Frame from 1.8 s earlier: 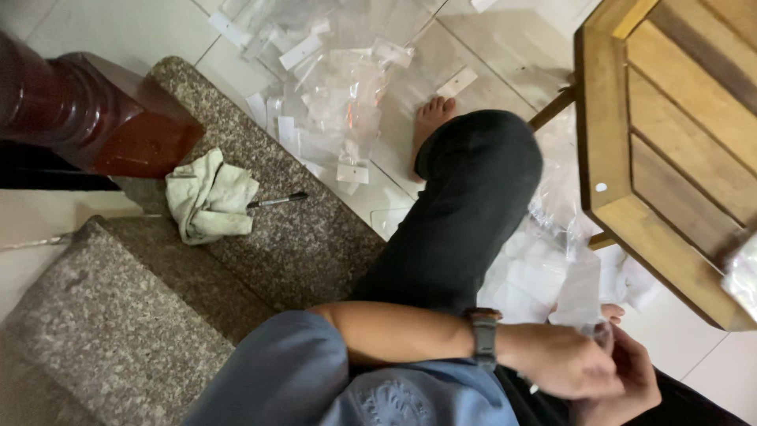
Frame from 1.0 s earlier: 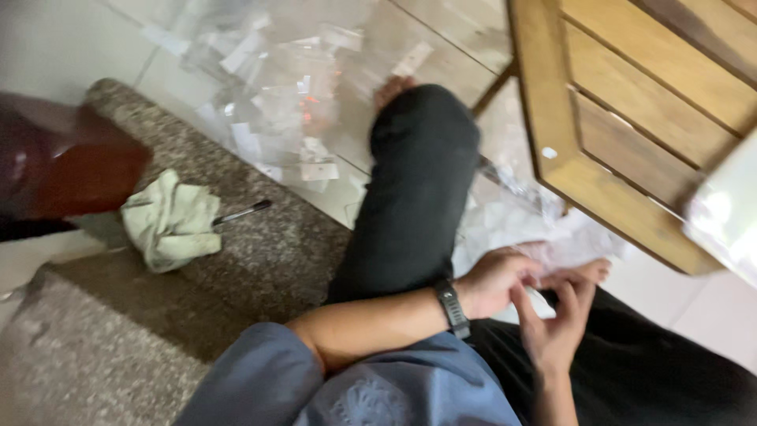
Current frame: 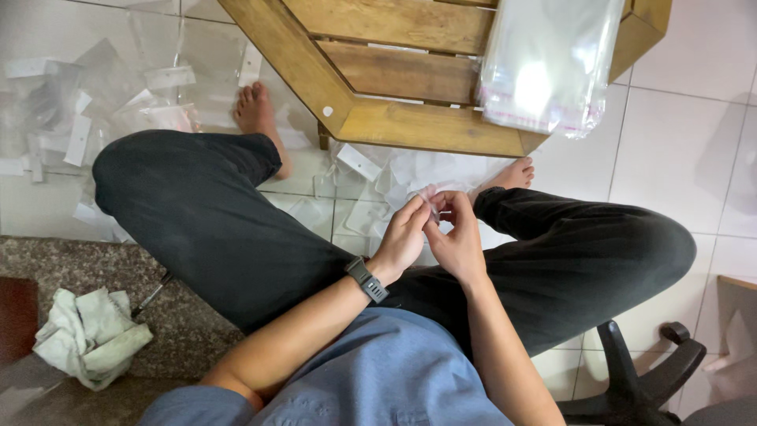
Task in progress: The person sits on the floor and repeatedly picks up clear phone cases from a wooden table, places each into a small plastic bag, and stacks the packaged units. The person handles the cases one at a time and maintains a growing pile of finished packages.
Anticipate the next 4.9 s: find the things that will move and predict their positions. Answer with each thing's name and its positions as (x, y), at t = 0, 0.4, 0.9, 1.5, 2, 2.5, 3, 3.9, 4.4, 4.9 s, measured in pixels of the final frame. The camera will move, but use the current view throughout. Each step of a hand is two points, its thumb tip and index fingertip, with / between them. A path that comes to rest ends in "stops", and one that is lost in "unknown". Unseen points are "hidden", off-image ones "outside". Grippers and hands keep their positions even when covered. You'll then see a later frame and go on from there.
pinkish-white crumpled wrap bundle: (431, 205) (441, 206) (439, 208) (410, 207) (415, 211) (413, 200) (408, 211) (421, 216) (434, 209) (438, 216)
left hand: (427, 205)/(441, 192) (434, 214)/(452, 208) (428, 212)/(449, 197) (414, 242)/(409, 220) (407, 244)/(406, 220) (412, 248)/(406, 234) (399, 231)/(404, 220) (399, 221)/(430, 189) (414, 248)/(457, 222) (416, 232)/(459, 209)
right hand: (428, 217)/(438, 207) (436, 208)/(448, 195) (430, 209)/(442, 211) (422, 203)/(427, 200) (422, 231)/(418, 203) (425, 200)/(433, 197) (403, 226)/(407, 206) (408, 218)/(416, 206) (424, 201)/(434, 201) (415, 213)/(426, 203)

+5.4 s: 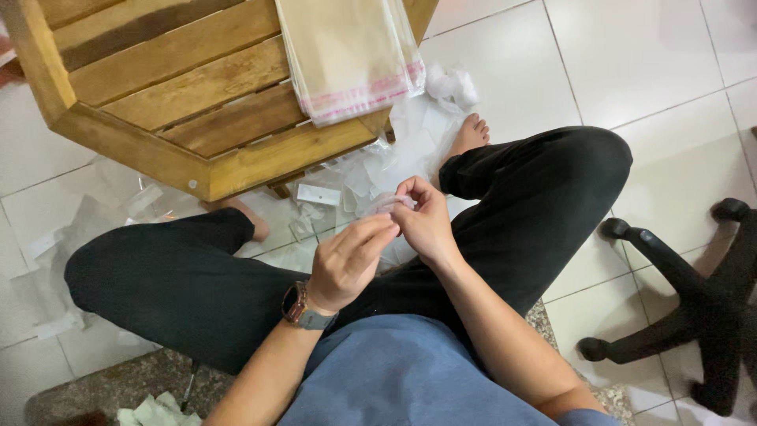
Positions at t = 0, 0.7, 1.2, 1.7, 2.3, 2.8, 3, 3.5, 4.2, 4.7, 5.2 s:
pinkish-white crumpled wrap bundle: (394, 206) (419, 183) (456, 136) (480, 147) (498, 134) (485, 145) (464, 138) (461, 123) hidden hidden (448, 16)
small pink wrap scrap: hidden hidden (396, 99) (396, 99) (432, 119) (464, 137) hidden hidden hidden hidden hidden
clear plastic bag with white header: (316, 212) (316, 212) (316, 212) (316, 212) (316, 212) (316, 212) (316, 212) (316, 212) (288, 174) (308, 184) (398, 180)
left hand: (379, 236)/(394, 224) (414, 192)/(411, 157) (440, 138)/(443, 130) (476, 167)/(484, 117) (390, 125)/(382, 124) (479, 135)/(476, 124) (453, 131)/(448, 122) (426, 157)/(413, 128) (256, 107)/(252, 109) (263, 117)/(268, 114) (259, 95)/(268, 87)
right hand: (392, 206)/(397, 202) (422, 183)/(437, 182) (448, 136)/(455, 128) (471, 151)/(483, 151) (500, 134)/(513, 135) (481, 132)/(490, 130) (466, 135)/(476, 136) (464, 127)/(472, 127) (450, 121)/(465, 92) (354, 205)/(363, 147) (402, 151)/(410, 163)

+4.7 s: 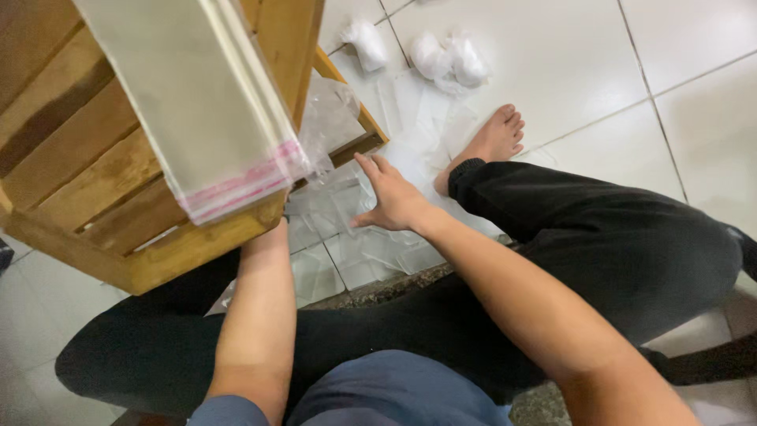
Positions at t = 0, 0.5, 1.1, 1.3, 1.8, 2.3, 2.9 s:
clear plastic bag with white header: (310, 189) (382, 196) (390, 214) (388, 223) (391, 272) (410, 288) (404, 291)
left hand: (249, 131)/(260, 122) (240, 111)/(252, 96) (260, 129)/(275, 111) (343, 172)/(355, 163) (319, 161)/(327, 166) (375, 217)/(390, 216) (369, 232)/(386, 239)
right hand: (345, 220)/(350, 155) (383, 164)/(396, 174) (414, 199)/(404, 181) (412, 213)/(396, 196) (402, 246)/(398, 241) (419, 237)/(414, 237) (422, 253)/(398, 238)

